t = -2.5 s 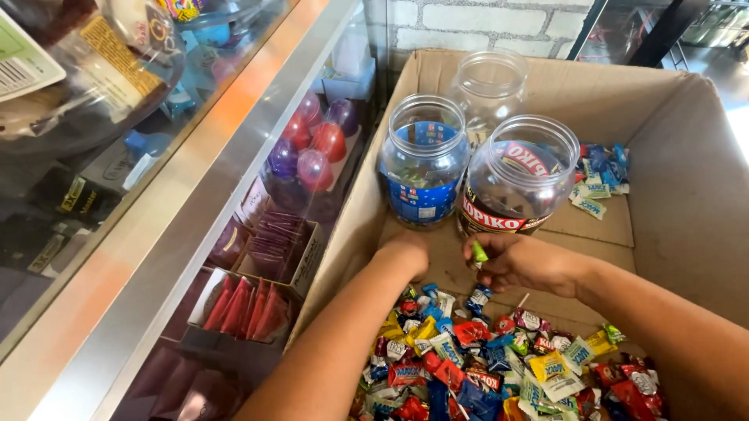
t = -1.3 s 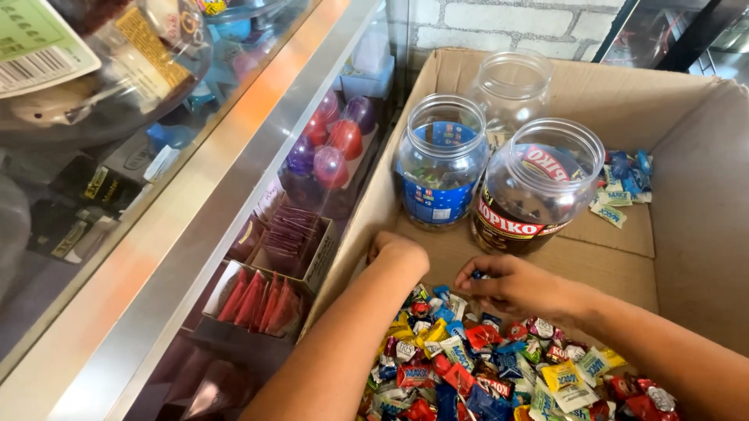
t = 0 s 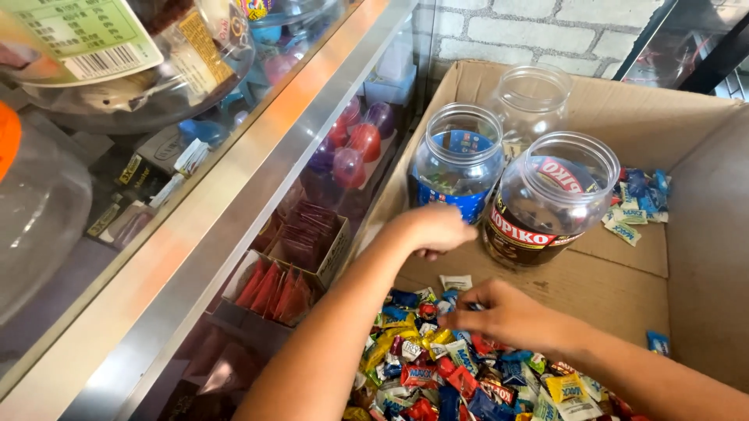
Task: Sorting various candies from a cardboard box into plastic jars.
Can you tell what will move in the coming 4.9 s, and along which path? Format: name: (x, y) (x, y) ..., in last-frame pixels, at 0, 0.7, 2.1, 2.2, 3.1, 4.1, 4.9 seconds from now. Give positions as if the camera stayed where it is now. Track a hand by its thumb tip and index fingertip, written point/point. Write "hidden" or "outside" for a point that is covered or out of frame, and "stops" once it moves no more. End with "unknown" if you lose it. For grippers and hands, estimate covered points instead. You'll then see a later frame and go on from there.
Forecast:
handful of wrapped candies, mostly blue and maroon: hidden hidden hidden hidden hidden (592, 313) (570, 304)
left hand: (470, 234)/(446, 250) (350, 359)/(357, 365) (404, 294)/(402, 283) (404, 291)/(404, 280) (412, 277)/(409, 270) (517, 296)/(516, 299) (467, 294)/(465, 295)
right hand: (444, 320)/(457, 333) (398, 321)/(395, 301) (457, 333)/(435, 302) (456, 337)/(433, 309) (453, 325)/(455, 312) (566, 303)/(553, 306) (567, 337)/(580, 323)

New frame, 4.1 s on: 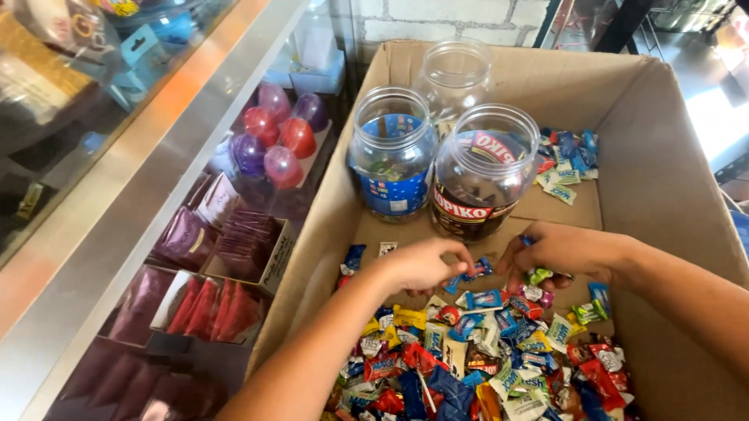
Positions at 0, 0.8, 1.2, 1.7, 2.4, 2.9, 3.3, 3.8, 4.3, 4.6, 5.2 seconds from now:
handful of wrapped candies, mostly blue and maroon: (536, 274) (519, 269) (522, 263) (526, 255) hidden hidden (561, 267) (574, 271) hidden hidden hidden
left hand: (467, 269)/(467, 273) (423, 275)/(422, 276) (438, 265)/(437, 270) (478, 273)/(467, 268) (492, 297)/(475, 273) (479, 282)/(466, 271) (521, 242)/(522, 260) (517, 333)/(508, 319) (521, 340)/(506, 319) (503, 361)/(486, 343) (503, 323)/(495, 305)
right hand: (512, 269)/(502, 273) (519, 300)/(529, 285) (536, 301)/(544, 287) (538, 277)/(546, 275) (576, 304)/(567, 298) (549, 303)/(556, 298) (526, 278)/(540, 283) (553, 282)/(541, 278) (537, 330)/(539, 312) (539, 336)/(536, 317) (527, 281)/(542, 280)

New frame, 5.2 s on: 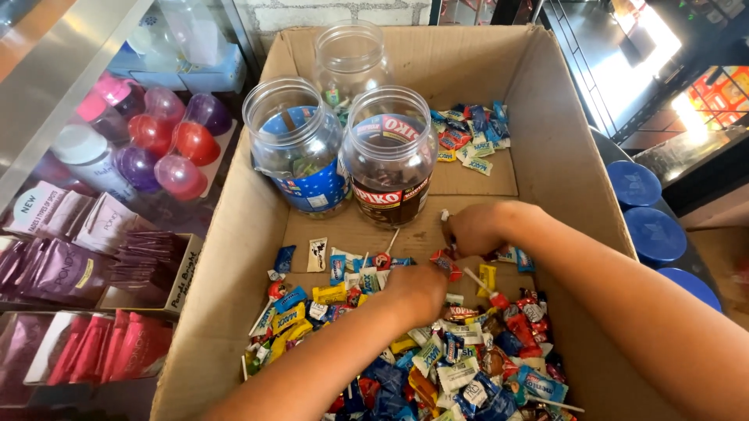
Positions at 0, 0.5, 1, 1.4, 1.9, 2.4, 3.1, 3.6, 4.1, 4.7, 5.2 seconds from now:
handful of wrapped candies, mostly blue and maroon: hidden hidden hidden hidden (463, 229) (497, 231) (504, 236) stops
left hand: (441, 309)/(433, 291) (423, 295)/(408, 281) (417, 275)/(398, 279) (408, 292)/(392, 272) (491, 360)/(505, 339) (533, 338)/(547, 311) (473, 322)/(472, 301) (513, 322)/(525, 302) (454, 298)/(459, 288) (516, 307)/(522, 302) (473, 299)/(485, 291)
right hand: (458, 264)/(473, 259) (457, 272)/(461, 270) (426, 333)/(425, 315) (438, 320)/(426, 307) (470, 250)/(477, 248) (470, 242)/(493, 229) (474, 247)/(501, 235) (473, 248)/(500, 236) (473, 246)/(503, 237) (474, 249)/(499, 236) (479, 242)/(501, 238)

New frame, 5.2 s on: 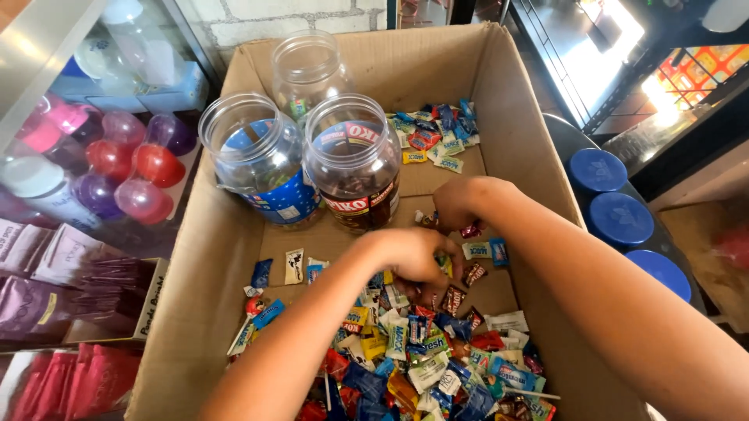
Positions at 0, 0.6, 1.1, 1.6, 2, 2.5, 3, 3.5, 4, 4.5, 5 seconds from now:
handful of wrapped candies, mostly blue and maroon: (468, 228) (470, 228) (469, 229) hidden hidden hidden (420, 223) (425, 219) (465, 235) stops
left hand: (439, 292)/(452, 282) (529, 387)/(533, 375) (510, 353)/(511, 344) (516, 347)/(496, 338) (512, 355)/(491, 345) (475, 333)/(474, 324) (478, 359)/(479, 344) (481, 355)/(483, 337) (507, 368)/(517, 353) (512, 370)/(511, 358) (529, 376)/(513, 352)
right hand: (447, 234)/(467, 229) (440, 241)/(469, 229) (440, 242)/(463, 229) (427, 334)/(444, 316) (422, 318)/(435, 302) (430, 242)/(454, 240) (406, 232)/(394, 239) (395, 236)/(400, 236) (438, 243)/(457, 233) (441, 248)/(460, 234) (442, 251)/(456, 232)

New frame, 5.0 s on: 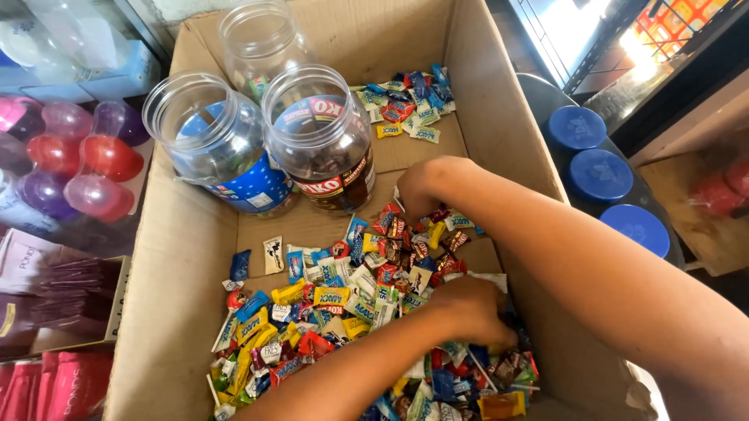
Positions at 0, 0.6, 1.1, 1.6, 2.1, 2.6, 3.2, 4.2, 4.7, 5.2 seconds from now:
handful of wrapped candies, mostly blue and maroon: (439, 213) (439, 212) (438, 213) (438, 221) (441, 220) (439, 219) (434, 219) (442, 214) (363, 163) (156, 32)
handful of wrapped candies, green, red and blue: hidden hidden hidden hidden hidden (455, 378) (424, 354) (457, 373) (124, 99) (59, 58)
left hand: (506, 344)/(491, 323) (499, 393)/(508, 387) (441, 382)/(444, 354) (390, 317)/(392, 312) (453, 378)/(457, 363) outside/(457, 402) (439, 378)/(463, 372) (444, 417)/(460, 385) (118, 44)/(126, 25) (82, 38)/(57, 28)
right hand: (415, 231)/(428, 210) (416, 228)/(433, 211) (408, 231)/(431, 214) (411, 239)/(432, 220) (408, 237)/(427, 218) (408, 237)/(432, 216) (403, 237)/(432, 219) (409, 234)/(432, 215) (319, 166)/(326, 171) (131, 22)/(140, 33)

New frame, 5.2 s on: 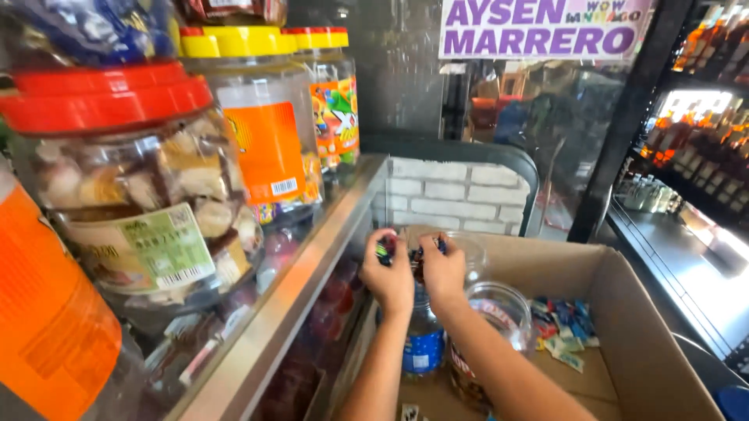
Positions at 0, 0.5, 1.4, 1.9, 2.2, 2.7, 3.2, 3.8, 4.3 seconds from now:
handful of wrapped candies, mostly blue and maroon: (433, 247) (435, 239) (444, 245) (447, 249) (448, 253) hidden hidden hidden hidden
handful of wrapped candies, green, red and blue: (385, 249) (408, 265) (407, 254) hidden hidden hidden hidden hidden hidden
left hand: (402, 243)/(392, 236) (416, 251)/(410, 252) (426, 259)/(420, 260) (426, 257)/(418, 253) (419, 245)/(416, 251) (401, 251)/(408, 253) (445, 265)/(438, 266) outside outside
right hand: (424, 240)/(422, 244) (429, 224)/(425, 235) (434, 231)/(430, 244) (433, 237)/(430, 248) (433, 243)/(427, 250) (403, 281)/(406, 265) (423, 318)/(433, 307) outside outside

